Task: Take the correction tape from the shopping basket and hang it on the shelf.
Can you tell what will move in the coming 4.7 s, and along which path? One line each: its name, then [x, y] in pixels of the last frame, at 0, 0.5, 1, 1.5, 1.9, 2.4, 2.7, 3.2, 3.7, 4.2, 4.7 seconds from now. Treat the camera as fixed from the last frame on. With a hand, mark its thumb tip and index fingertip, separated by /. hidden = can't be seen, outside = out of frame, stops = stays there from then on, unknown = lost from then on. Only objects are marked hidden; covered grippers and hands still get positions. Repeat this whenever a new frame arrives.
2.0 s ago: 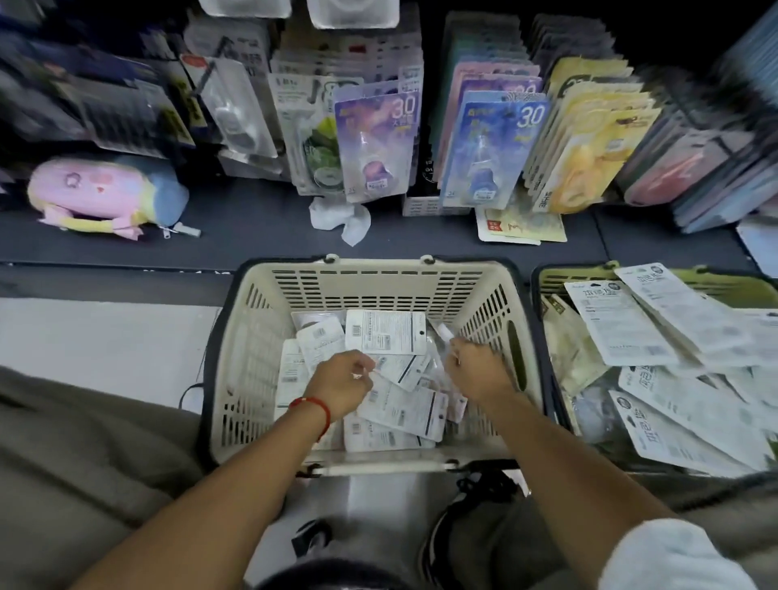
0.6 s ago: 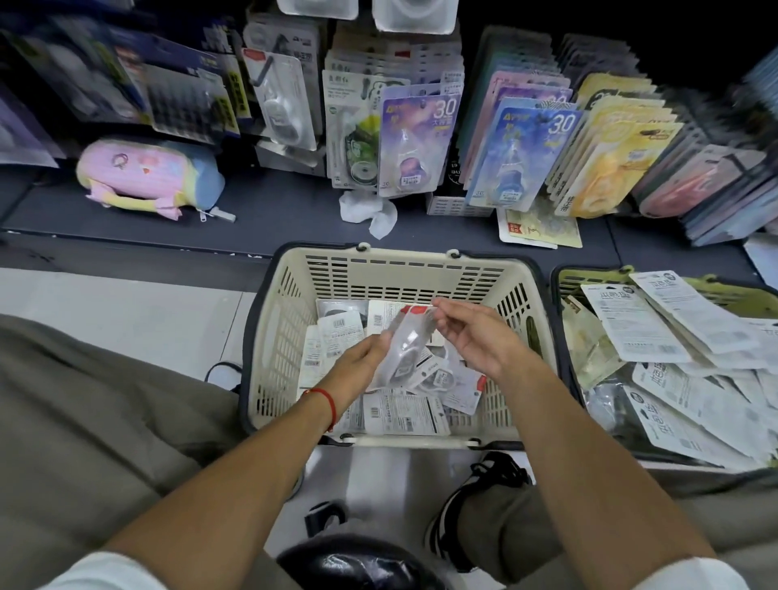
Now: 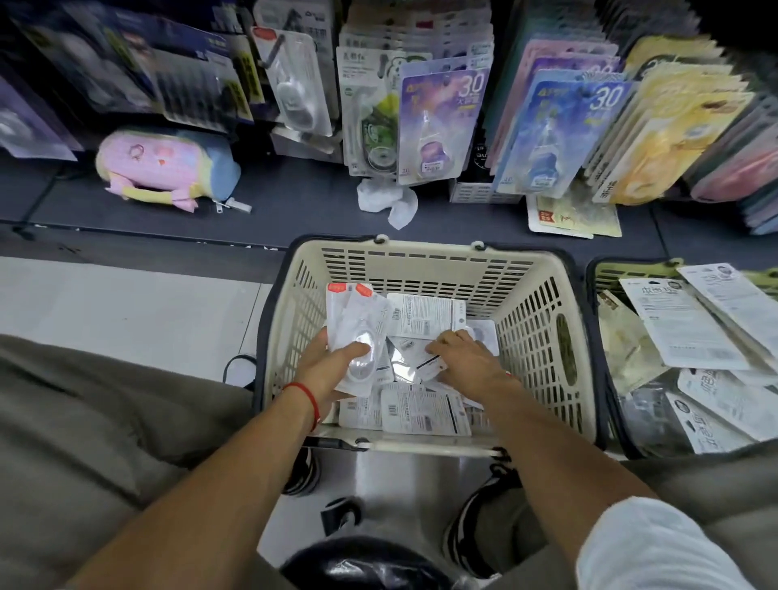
white correction tape pack with red label: [340, 331] [366, 317] [346, 131] outside outside outside outside outside outside outside outside
white correction tape pack with red label: [363, 335] [386, 328] [373, 134] outside outside outside outside outside outside hidden hidden
white correction tape pack with red label: [419, 361] [439, 344] [422, 108] outside outside hidden hidden hidden hidden hidden hidden
left hand: [366, 345]/[356, 326] [390, 331]/[388, 316] [419, 180]/[401, 146] outside outside outside outside outside outside [436, 27]/outside [445, 39]/outside
right hand: [440, 372]/[430, 342] [457, 268]/[460, 307] [449, 152]/[453, 158] outside outside outside outside outside outside outside outside

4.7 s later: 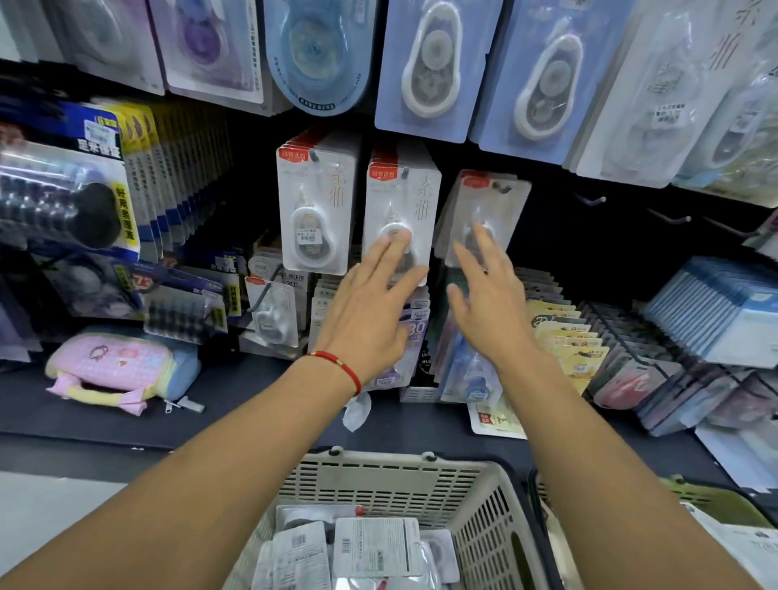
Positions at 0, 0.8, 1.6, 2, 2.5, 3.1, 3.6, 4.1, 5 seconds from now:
white correction tape pack with red label: [484, 221] [464, 216] stops
white correction tape pack with red label: hidden [382, 557] [386, 546] [334, 564] [349, 540] [300, 541] [298, 526] [373, 440] [366, 222]
white correction tape pack with red label: hidden outside outside outside [387, 586] [329, 559] [329, 553] [399, 442] [401, 260]
white correction tape pack with red label: hidden outside outside outside outside outside outside [438, 462] [506, 254]
left hand: [397, 319]/[422, 261] [302, 484]/[338, 441] [359, 584]/[360, 513] [319, 585]/[318, 551] [332, 534]/[335, 531] [324, 571]/[304, 534] [327, 564]/[312, 523] [427, 464]/[408, 428] [414, 271]/[375, 226]
right hand: [454, 284]/[460, 240] [414, 427]/[404, 428] [389, 537]/[403, 549] outside [407, 560]/[401, 546] outside [413, 579]/[408, 570] [461, 387]/[476, 411] [515, 265]/[513, 248]

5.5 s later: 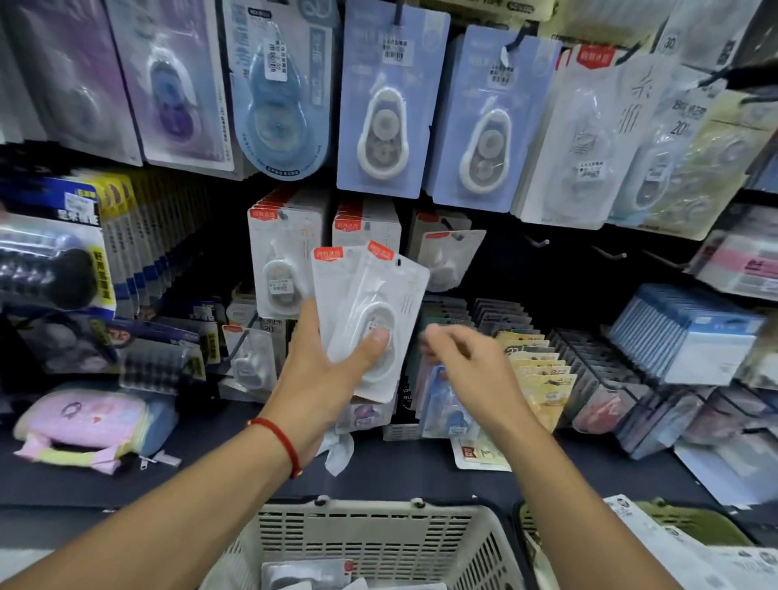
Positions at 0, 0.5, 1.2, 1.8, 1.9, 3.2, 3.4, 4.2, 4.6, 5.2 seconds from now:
white correction tape pack with red label: [331, 292] [351, 319] [383, 314] [457, 291] [455, 290] [429, 251] stops
white correction tape pack with red label: [379, 321] [452, 293] [450, 267] hidden hidden hidden hidden hidden hidden hidden
white correction tape pack with red label: hidden hidden hidden hidden hidden outside outside outside [257, 584] [251, 572]
white correction tape pack with red label: hidden hidden hidden hidden hidden hidden hidden hidden outside [318, 583]
left hand: [387, 324]/[351, 289] [363, 332]/[348, 299] [383, 350]/[369, 310] [366, 361]/[379, 310] [367, 355]/[378, 300] [275, 491]/[303, 448] outside/[235, 570] outside outside/[231, 582] outside/[244, 581]
right hand: [427, 325]/[419, 338] [466, 310]/[476, 296] [413, 332]/[415, 327] [473, 305]/[479, 295] [464, 306]/[470, 298] [409, 410]/[404, 384] [360, 569]/[346, 536] [319, 544]/[307, 568] outside [351, 532]/[342, 540]

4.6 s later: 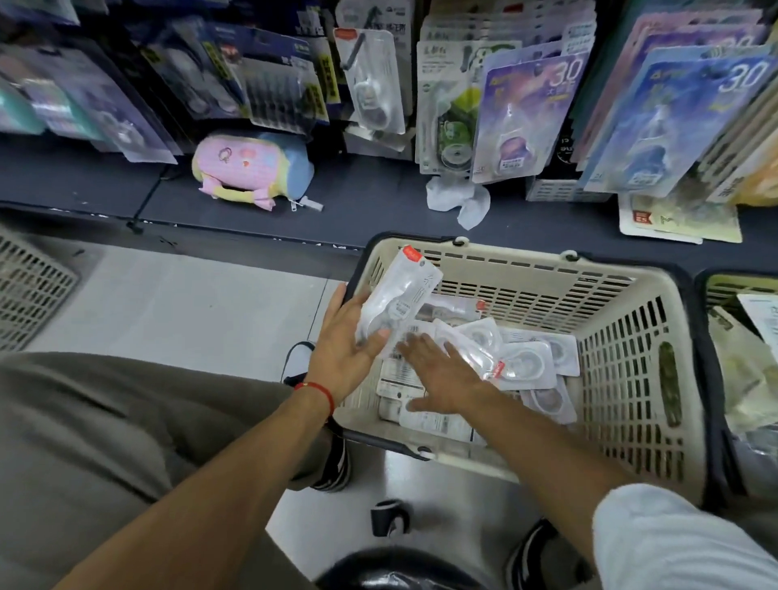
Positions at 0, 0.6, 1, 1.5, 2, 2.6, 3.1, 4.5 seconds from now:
white correction tape pack with red label: [397, 298] [392, 287] [394, 283] [400, 295] [374, 259] [474, 48] outside outside
white correction tape pack with red label: [411, 359] [452, 309] [414, 301] [418, 311] [405, 278] [521, 71] outside outside
white correction tape pack with red label: hidden [452, 412] [452, 412] [447, 413] [536, 351] outside hidden hidden
left hand: [389, 323]/[376, 296] [391, 309]/[386, 295] [406, 317]/[387, 302] [407, 327]/[384, 309] [399, 288]/[384, 284] [553, 119]/[542, 88] outside outside
right hand: [412, 403]/[404, 343] [486, 274]/[477, 279] [451, 285]/[442, 298] [446, 404]/[438, 378] [526, 289]/[522, 306] [649, 44]/outside outside outside

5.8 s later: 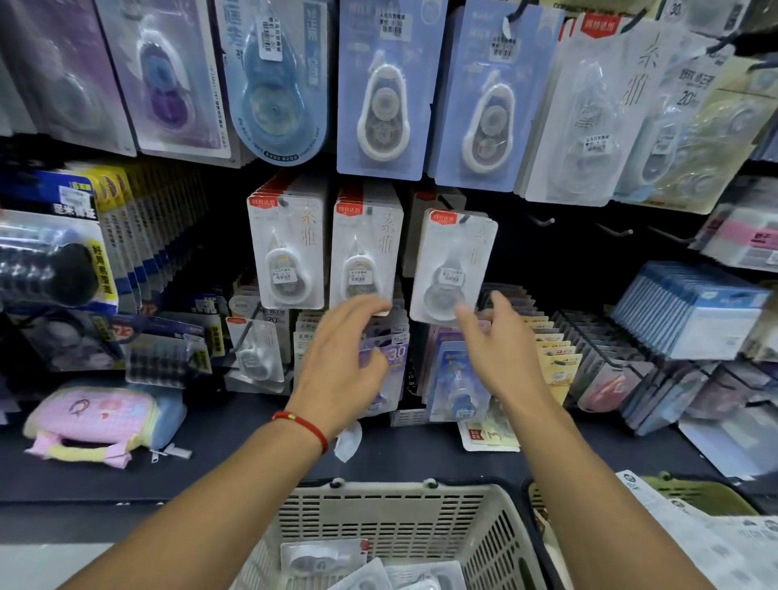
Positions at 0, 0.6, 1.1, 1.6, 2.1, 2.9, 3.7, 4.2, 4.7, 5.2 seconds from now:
white correction tape pack with red label: [452, 268] [434, 237] [431, 253] stops
white correction tape pack with red label: hidden hidden outside outside outside outside outside outside [331, 433] [340, 292]
white correction tape pack with red label: hidden hidden hidden hidden hidden outside outside outside [382, 432] [379, 311]
white correction tape pack with red label: hidden hidden hidden hidden hidden outside outside [392, 568] [444, 409] [478, 278]
left hand: [373, 351]/[390, 303] [356, 357]/[376, 286] [340, 409]/[359, 365] outside outside/[332, 587] outside outside/[275, 579] outside/[301, 570] [388, 446]/[365, 412] [376, 330]/[353, 295]
right hand: [462, 302]/[480, 290] [430, 297]/[429, 251] [438, 332]/[426, 321] outside outside outside outside/[351, 581] outside/[398, 568] [450, 415]/[454, 397] [485, 281]/[490, 270]

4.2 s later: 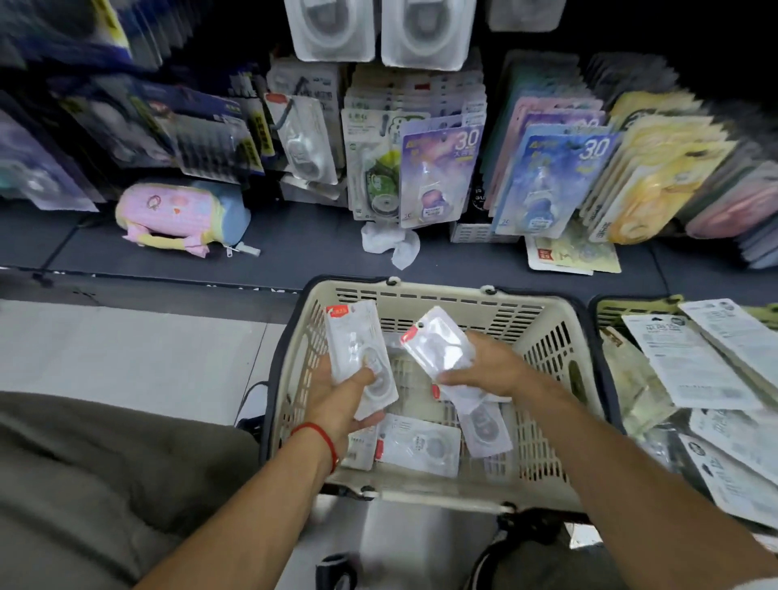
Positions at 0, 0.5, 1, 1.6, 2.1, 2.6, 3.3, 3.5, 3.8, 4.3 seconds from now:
white correction tape pack with red label: [346, 355] [377, 164] outside outside outside outside outside outside outside outside
white correction tape pack with red label: [363, 356] [443, 198] [450, 16] [457, 4] outside outside hidden hidden hidden hidden
white correction tape pack with red label: [442, 353] [526, 181] outside outside hidden hidden hidden hidden hidden hidden
left hand: [378, 369]/[360, 344] [449, 218]/[423, 185] [443, 54]/outside [456, 37]/[428, 4] [433, 61]/[416, 8] [461, 66]/[445, 22] [434, 106]/[468, 24] [432, 89]/outside [429, 120]/[459, 9] [392, 187]/[421, 132]
right hand: [435, 381]/[448, 355] [533, 188]/[539, 174] outside [496, 44]/[491, 51] outside [491, 46]/[481, 55] outside [588, 37]/outside [535, 58]/outside [523, 93]/[512, 67]

